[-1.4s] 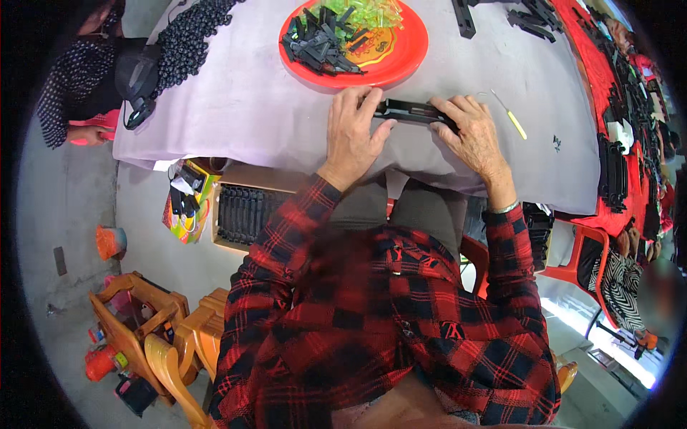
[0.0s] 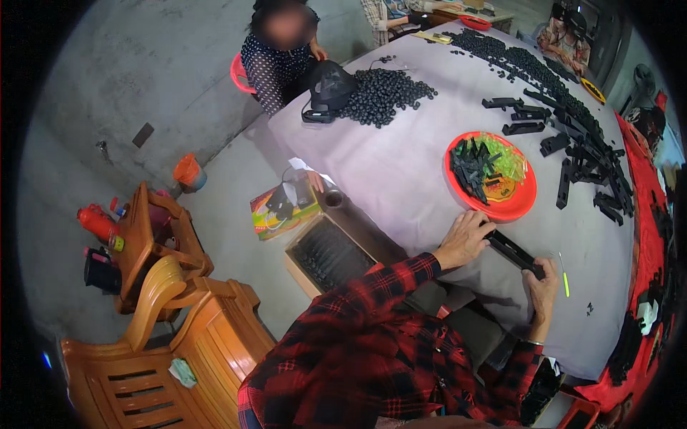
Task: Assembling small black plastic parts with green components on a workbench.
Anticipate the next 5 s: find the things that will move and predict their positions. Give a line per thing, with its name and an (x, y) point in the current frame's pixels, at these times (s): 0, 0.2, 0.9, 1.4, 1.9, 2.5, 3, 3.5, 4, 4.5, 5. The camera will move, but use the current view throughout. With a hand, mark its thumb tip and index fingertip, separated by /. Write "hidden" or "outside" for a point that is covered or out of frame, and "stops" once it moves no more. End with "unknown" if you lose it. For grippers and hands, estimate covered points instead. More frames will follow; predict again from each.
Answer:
long black plastic housing: (511, 250) (512, 251) (511, 252) (505, 253) (506, 256) (504, 259) stops
small translucent green vial: hidden hidden hidden hidden hidden hidden hidden (518, 265) (503, 257) stops
left hand: (486, 245)/(493, 228) (486, 245)/(492, 229) (486, 245)/(492, 229) (480, 244)/(489, 227) (478, 248)/(488, 230) (479, 252)/(488, 236) (480, 252)/(485, 235) (491, 263)/(502, 241) (491, 264)/(501, 246) (492, 263)/(500, 244) (490, 266)/(497, 259)
right hand: (524, 274)/(535, 263) (526, 274)/(536, 263) (526, 275)/(536, 263) (521, 276)/(532, 266) (545, 257)/(548, 252) (519, 178)/(522, 171) (544, 223)/(542, 222) (523, 272)/(525, 265) (509, 264)/(514, 261) stops

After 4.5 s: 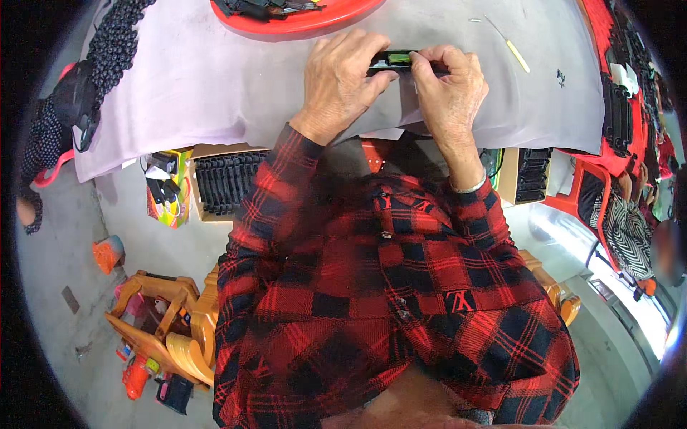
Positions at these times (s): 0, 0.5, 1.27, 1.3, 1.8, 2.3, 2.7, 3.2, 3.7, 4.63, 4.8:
left hand: (390, 74)/(383, 45) (389, 79)/(393, 67) (386, 77)/(385, 66) (385, 77)/(385, 66) (385, 77)/(396, 64) (383, 78)/(392, 67) (385, 77)/(384, 67) (384, 75)/(380, 65) (387, 76)/(382, 64) (385, 76)/(377, 64) (393, 80)/(386, 60)
right hand: (415, 58)/(422, 62) (415, 56)/(418, 55) (426, 53)/(428, 52) (430, 53)/(431, 51) (413, 77)/(408, 61) (411, 82)/(401, 68) (417, 87)/(394, 61) (472, 77)/(470, 68) (419, 75)/(417, 44) (465, 48)/(465, 22) (523, 45)/(519, 37)

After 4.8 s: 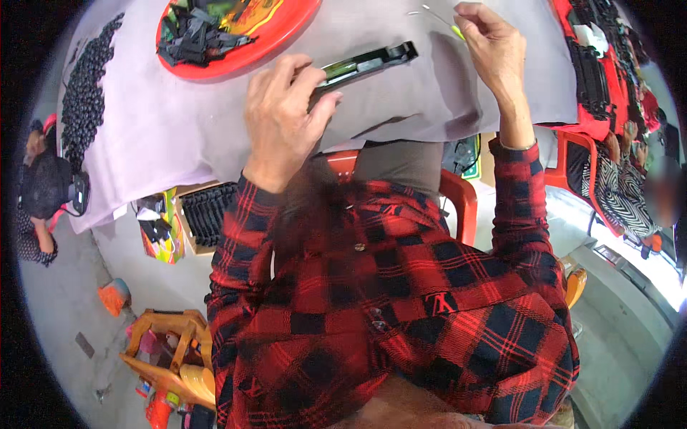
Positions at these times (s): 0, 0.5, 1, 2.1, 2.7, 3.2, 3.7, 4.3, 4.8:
long black plastic housing: (343, 72) (343, 70) (345, 69) (351, 73) (357, 72) (357, 75) (351, 75) (345, 74) (345, 74)
yellow-handled screwdriver: (455, 29) (442, 19) (416, 47) (344, 67) (328, 74) hidden hidden (400, 65) hidden
left hand: (334, 95)/(322, 78) (338, 88)/(336, 59) (334, 84)/(334, 62) (346, 88)/(345, 60) (350, 78)/(354, 49) (346, 83)/(347, 62) (334, 75)/(325, 64) (335, 91)/(325, 55) (324, 93)/(315, 70)
right hand: (470, 25)/(465, 18) (449, 21)/(443, 12) outside outside/(374, 18) outside/(346, 7) outside/(359, 37) outside/(352, 34) outside/(441, 19) (410, 19)/(414, 41)

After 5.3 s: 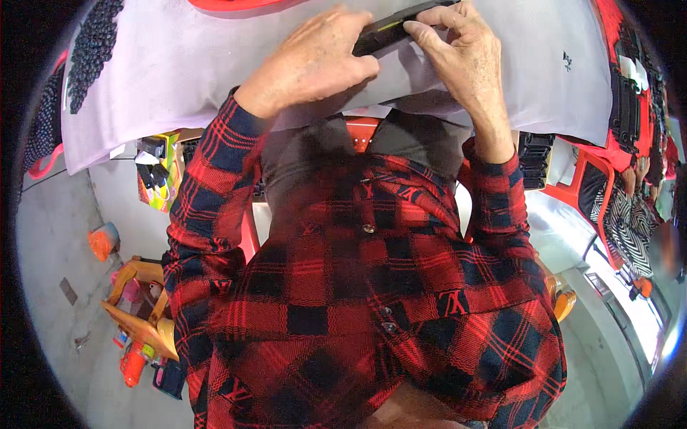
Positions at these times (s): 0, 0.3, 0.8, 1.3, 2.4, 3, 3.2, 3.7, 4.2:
yellow-handled screwdriver: hidden hidden hidden hidden hidden (407, 26) (389, 28) (413, 26) (435, 25)
left hand: (375, 57)/(372, 29) (390, 58)/(384, 51) (384, 50)/(367, 45) (379, 47)/(360, 39) (374, 30)/(358, 29) (381, 58)/(374, 25) (382, 60)/(376, 29) (378, 52)/(376, 31) (380, 54)/(377, 34)
right hand: (415, 27)/(427, 26) (417, 26)/(425, 29) (413, 18)/(421, 21) (408, 11)/(413, 16) (426, 11)/(433, 27) outside/(459, 9) outside/(436, 8) outside/(419, 4) outside

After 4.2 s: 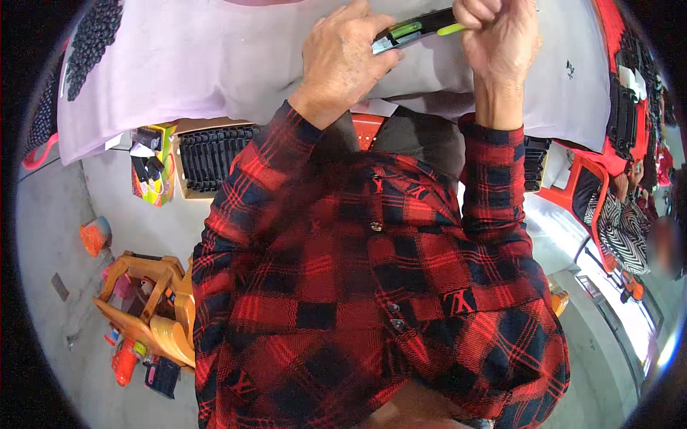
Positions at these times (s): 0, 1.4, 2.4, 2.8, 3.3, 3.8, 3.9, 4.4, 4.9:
long black plastic housing: (397, 34) (401, 35) (403, 31) (418, 18) (411, 21) stops
small translucent green vial: (405, 30) (404, 30) (407, 27) (425, 15) (419, 19) stops
yellow-handled screwdriver: (455, 28) (423, 20) outside outside outside outside outside outside outside
left hand: (396, 51)/(395, 31) (400, 53)/(402, 22) (374, 56)/(371, 26) (387, 34)/(390, 5) (308, 50)/(283, 26) (310, 55)/(295, 63) (312, 54)/(297, 63) (317, 56)/(301, 63) (321, 15)/outside
right hand: outside outside/(468, 4) outside (440, 24)/outside outside outside outside outside outside

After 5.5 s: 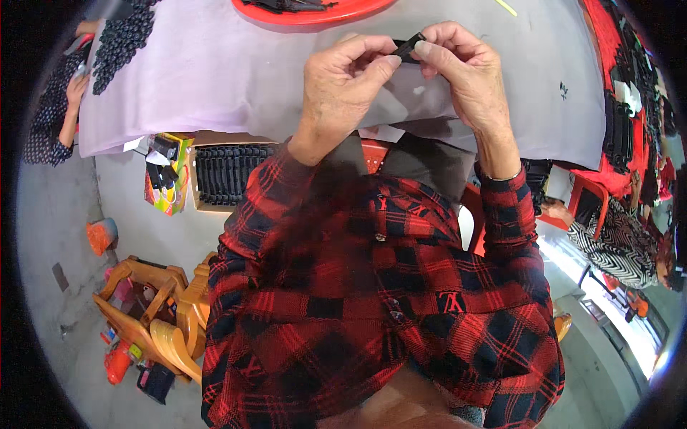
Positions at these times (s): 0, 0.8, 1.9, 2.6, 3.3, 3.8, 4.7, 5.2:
long black plastic housing: (410, 56) (410, 56) (423, 55) (410, 61) (417, 62) stops
small black plastic cover strip: (408, 46) (430, 100) (432, 49) (421, 57) (431, 58) (435, 57) (428, 58) (425, 62)
left hand: (394, 58)/(394, 47) (416, 107)/(413, 93) (398, 63)/(399, 26) (398, 73)/(396, 47) (406, 76)/(404, 52) (402, 78)/(416, 53) (396, 82)/(416, 65) (402, 83)/(417, 67)
right hand: (421, 43)/(417, 43) (443, 94)/(442, 91) (454, 50)/(453, 58) (438, 53)/(442, 62) (448, 54)/(453, 61) (453, 53)/(458, 60) (448, 53)/(447, 55) (431, 67)/(434, 59)

